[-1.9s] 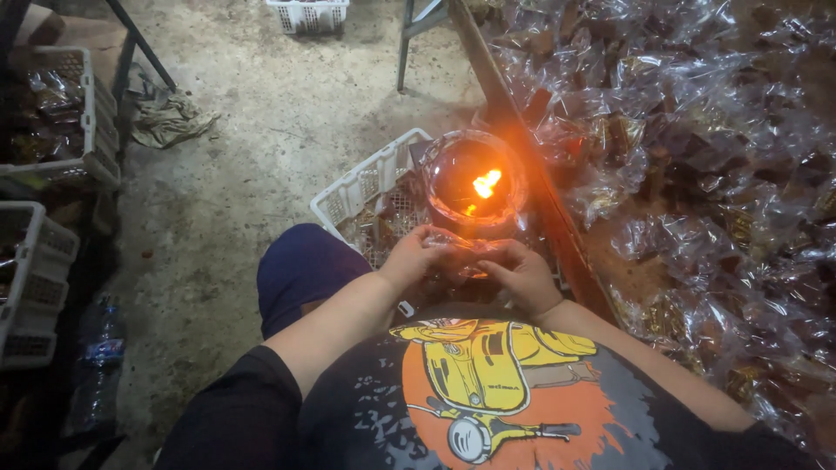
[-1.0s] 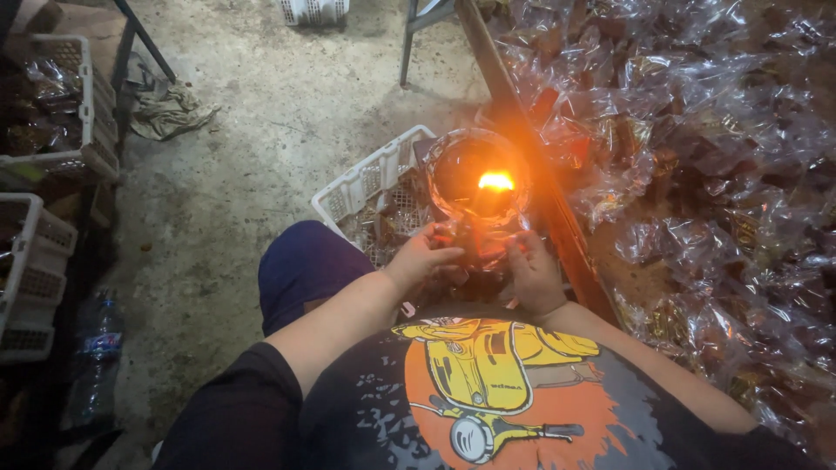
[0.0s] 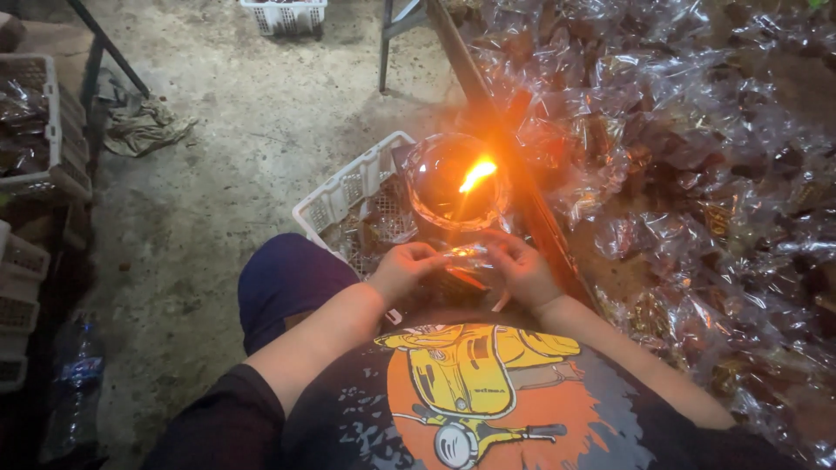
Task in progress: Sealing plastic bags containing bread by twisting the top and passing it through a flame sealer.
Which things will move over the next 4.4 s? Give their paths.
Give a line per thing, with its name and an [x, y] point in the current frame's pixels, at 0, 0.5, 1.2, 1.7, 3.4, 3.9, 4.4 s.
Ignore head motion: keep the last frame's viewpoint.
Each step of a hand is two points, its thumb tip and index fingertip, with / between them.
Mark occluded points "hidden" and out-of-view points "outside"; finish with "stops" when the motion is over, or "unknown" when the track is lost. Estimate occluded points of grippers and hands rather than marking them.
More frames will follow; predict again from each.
bread in clear plastic bag: [462, 265] [467, 262] [447, 250] [450, 262] hidden hidden hidden
left hand: [447, 258]/[441, 261] [463, 289]/[455, 270] [420, 230]/[417, 213] [446, 262]/[443, 241] unknown
right hand: [480, 253]/[480, 240] [474, 223]/[466, 226] [473, 211]/[470, 218] [455, 255]/[458, 265] [536, 256]/[549, 231] [645, 148]/[676, 116] [645, 109]/[678, 121]

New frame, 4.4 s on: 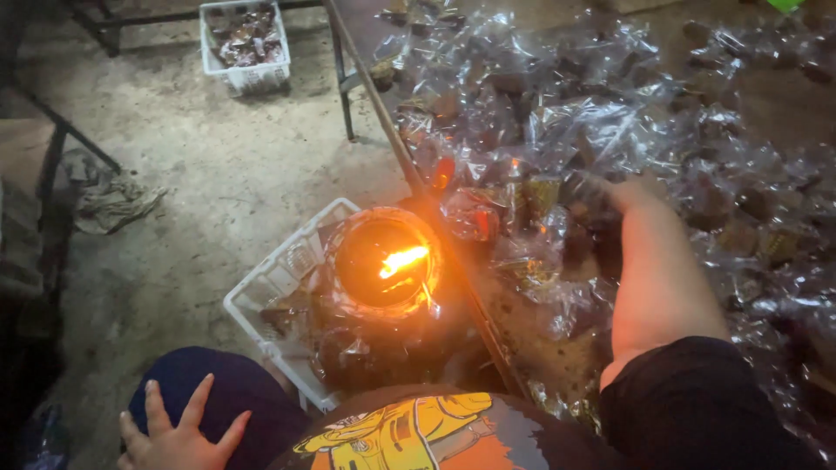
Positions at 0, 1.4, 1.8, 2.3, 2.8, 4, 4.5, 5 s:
bread in clear plastic bag: hidden hidden hidden hidden [604, 241] [356, 370] [349, 364] [348, 353]
left hand: [249, 419]/[205, 376] [261, 364]/[233, 354] [352, 375]/[363, 380] [362, 379]/[360, 386] [348, 364]/[348, 369] [342, 365]/[336, 353] [356, 393]/[359, 365] [324, 336]/[327, 310]
right hand: [577, 171]/[624, 174] [576, 315]/[582, 277] [574, 318]/[577, 286] [583, 309]/[581, 286] [587, 244]/[607, 245] [370, 360]/[374, 361] [348, 347]/[356, 333] [363, 355]/[367, 351]

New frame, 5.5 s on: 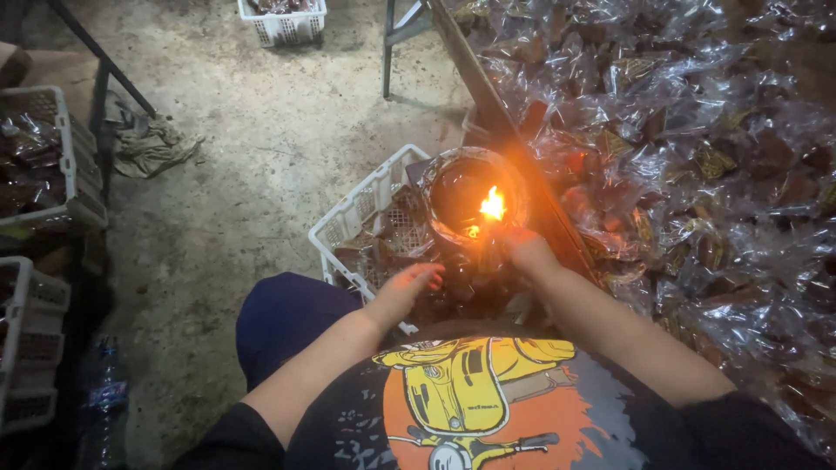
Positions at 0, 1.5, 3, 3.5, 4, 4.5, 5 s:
bread in clear plastic bag: hidden [452, 275] [460, 287] [442, 270] [484, 267] [456, 275] hidden
left hand: [429, 273]/[441, 269] [443, 294]/[442, 270] [468, 310]/[458, 286] [420, 254]/[425, 238] [442, 282]/[449, 293] [432, 287]/[424, 277] [430, 283]/[427, 277]
right hand: [489, 231]/[494, 240] [471, 282]/[473, 272] [461, 261]/[465, 266] [460, 277]/[460, 280] [487, 242]/[487, 245] [477, 252]/[479, 256] [600, 198]/[606, 201]

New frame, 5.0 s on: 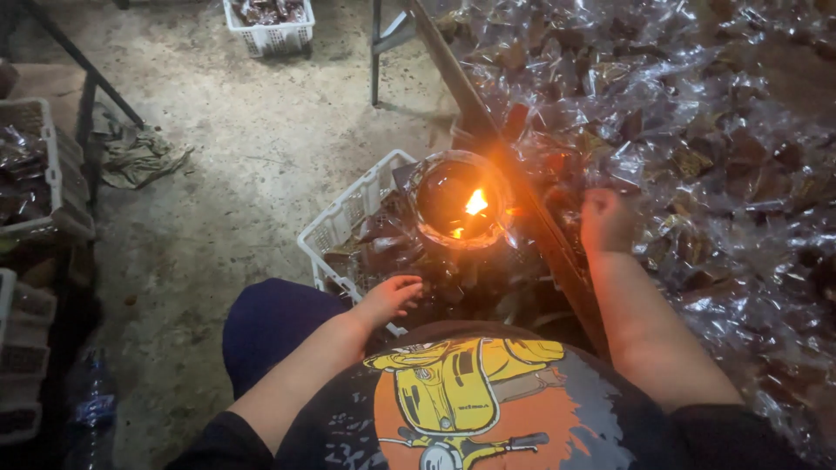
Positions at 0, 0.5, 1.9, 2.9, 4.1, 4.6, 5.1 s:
bread in clear plastic bag: [604, 183] [519, 237] hidden hidden hidden hidden hidden
bread in clear plastic bag: hidden hidden [589, 232] [430, 285] [447, 265] [443, 269] [475, 263]
left hand: [420, 283]/[417, 278] [432, 283]/[434, 268] [422, 291]/[426, 285] [426, 277]/[418, 276] [398, 254]/[399, 240] [439, 287]/[440, 297] [419, 280]/[405, 265]
right hand: [584, 195]/[590, 198] [533, 210]/[534, 203] [606, 218]/[614, 223] [450, 282]/[454, 276] [456, 243]/[465, 247] [457, 249]/[461, 259] [485, 248]/[491, 251]

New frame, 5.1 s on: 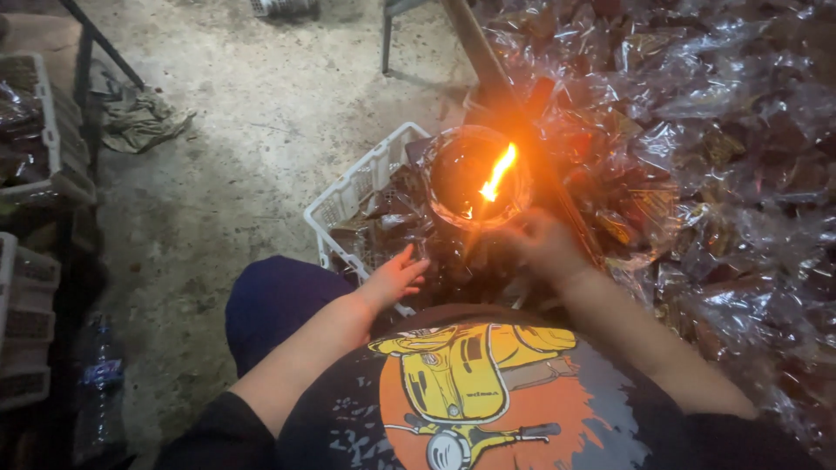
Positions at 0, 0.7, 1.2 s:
bread in clear plastic bag: hidden [642, 196] [448, 270]
left hand: [426, 262]/[411, 246] [428, 267]/[431, 260] [442, 279]/[450, 256]
right hand: [497, 233]/[502, 236] [641, 190]/[662, 181] [454, 275]/[448, 256]

